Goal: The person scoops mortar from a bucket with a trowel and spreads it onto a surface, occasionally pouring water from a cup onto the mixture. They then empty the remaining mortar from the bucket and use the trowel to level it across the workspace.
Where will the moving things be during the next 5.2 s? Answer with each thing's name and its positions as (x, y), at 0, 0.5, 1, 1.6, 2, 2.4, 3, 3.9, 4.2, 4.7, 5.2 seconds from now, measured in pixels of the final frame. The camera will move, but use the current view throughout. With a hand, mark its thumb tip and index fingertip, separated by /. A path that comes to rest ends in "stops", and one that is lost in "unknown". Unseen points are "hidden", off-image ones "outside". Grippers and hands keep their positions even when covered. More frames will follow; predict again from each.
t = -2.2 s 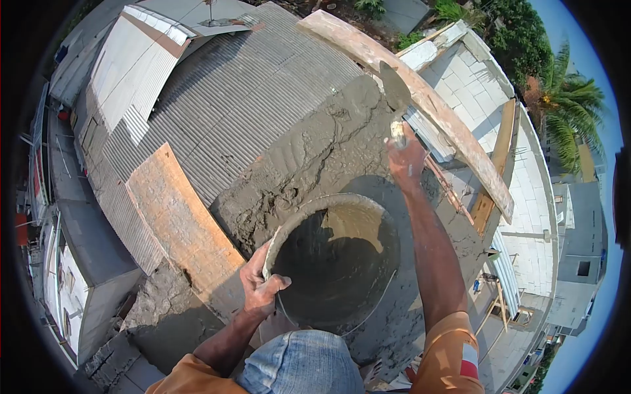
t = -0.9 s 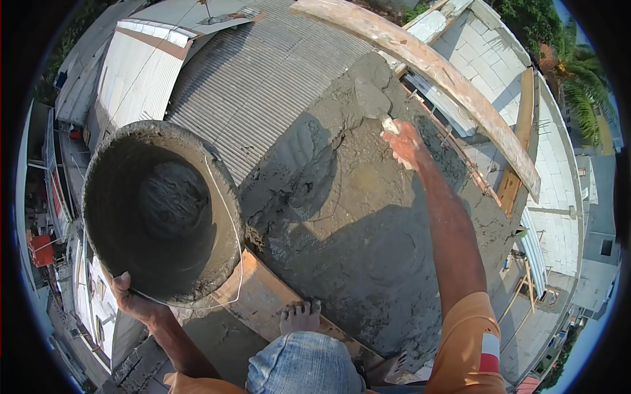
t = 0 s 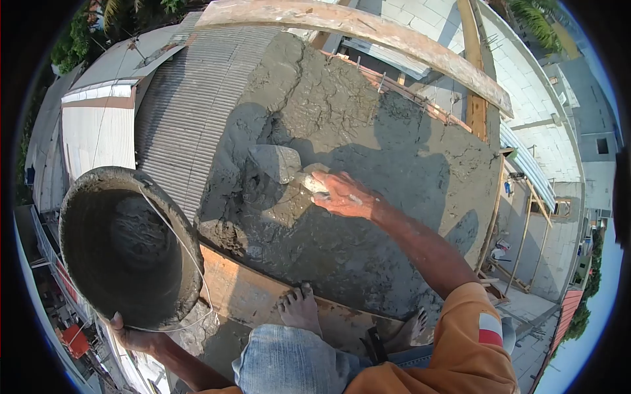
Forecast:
mortar-coated bucket with wire handle: (131, 248) (116, 245) (77, 248) (566, 248) (549, 274) (535, 268) (533, 263) (536, 254) (536, 250) (544, 245) (555, 231)
pointed masonry trowel: (284, 167) (410, 209) (462, 262) (460, 306) (448, 335) (439, 343) (475, 302) (457, 290) (485, 269) (481, 250) (482, 250)
left hand: (115, 311)/(105, 292) (108, 333)/(88, 306) unknown
right hand: (316, 199)/(316, 171) (435, 243)/(437, 222) (475, 291)/(473, 273) (443, 345)/(449, 336) (432, 353)/(437, 349) (424, 359)/(430, 356) (470, 314)/(464, 313) (451, 309)/(450, 305) (479, 281)/(475, 279) (472, 267)/(470, 266) (470, 270)/(473, 269)

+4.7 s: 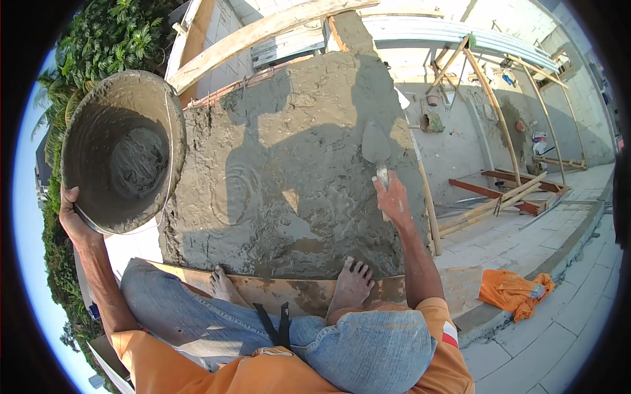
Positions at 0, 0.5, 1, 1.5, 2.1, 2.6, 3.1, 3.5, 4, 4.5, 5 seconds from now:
mortar-coated bucket with wire handle: (124, 152) (106, 154) (96, 181) (122, 226) (112, 221) outside (507, 160) (426, 156) stops
pointed masonry trowel: (377, 153) (374, 151) (367, 178) (308, 243) (322, 226) (349, 256) (373, 273) (403, 290) (406, 303) (409, 299) (422, 287)
left hand: (76, 188)/(77, 164) (66, 197)/(64, 177) (67, 218)/(63, 203) (100, 251)/(105, 242) (96, 251)/(98, 243) outside (313, 18)/(301, 13) (185, 73)/(188, 64) (189, 121)/(194, 112) (195, 126)/(198, 116) (200, 135)/(202, 120)
right hand: (372, 180)/(380, 180) (374, 185)/(384, 181) (371, 211)/(381, 203) (335, 271)/(340, 250) (344, 263)/(351, 240) (351, 274)/(361, 254) (372, 284)/(383, 267) (395, 308)/(407, 298) (388, 332)/(404, 327) (389, 322)/(400, 321) (349, 267)/(361, 262)

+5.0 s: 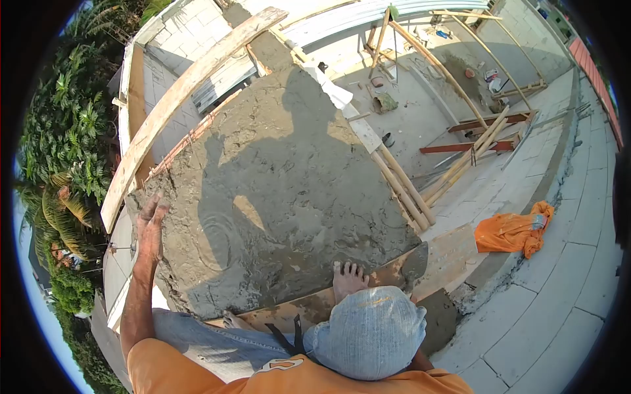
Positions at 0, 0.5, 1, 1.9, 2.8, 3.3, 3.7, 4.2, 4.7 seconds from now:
pointed masonry trowel: (415, 264) (412, 254) (394, 243) hidden hidden hidden hidden hidden hidden
left hand: (163, 205)/(161, 191) (156, 204)/(153, 192) (106, 221)/(107, 209) (113, 242)/(113, 234) (100, 266)/(102, 255) (96, 377)/(95, 360) unknown
right hand: (339, 271)/(350, 262) (334, 266)/(347, 261) (335, 267)/(347, 260) (336, 267)/(348, 266) (340, 269)/(350, 261) (411, 379)/(416, 381) outside outside unknown

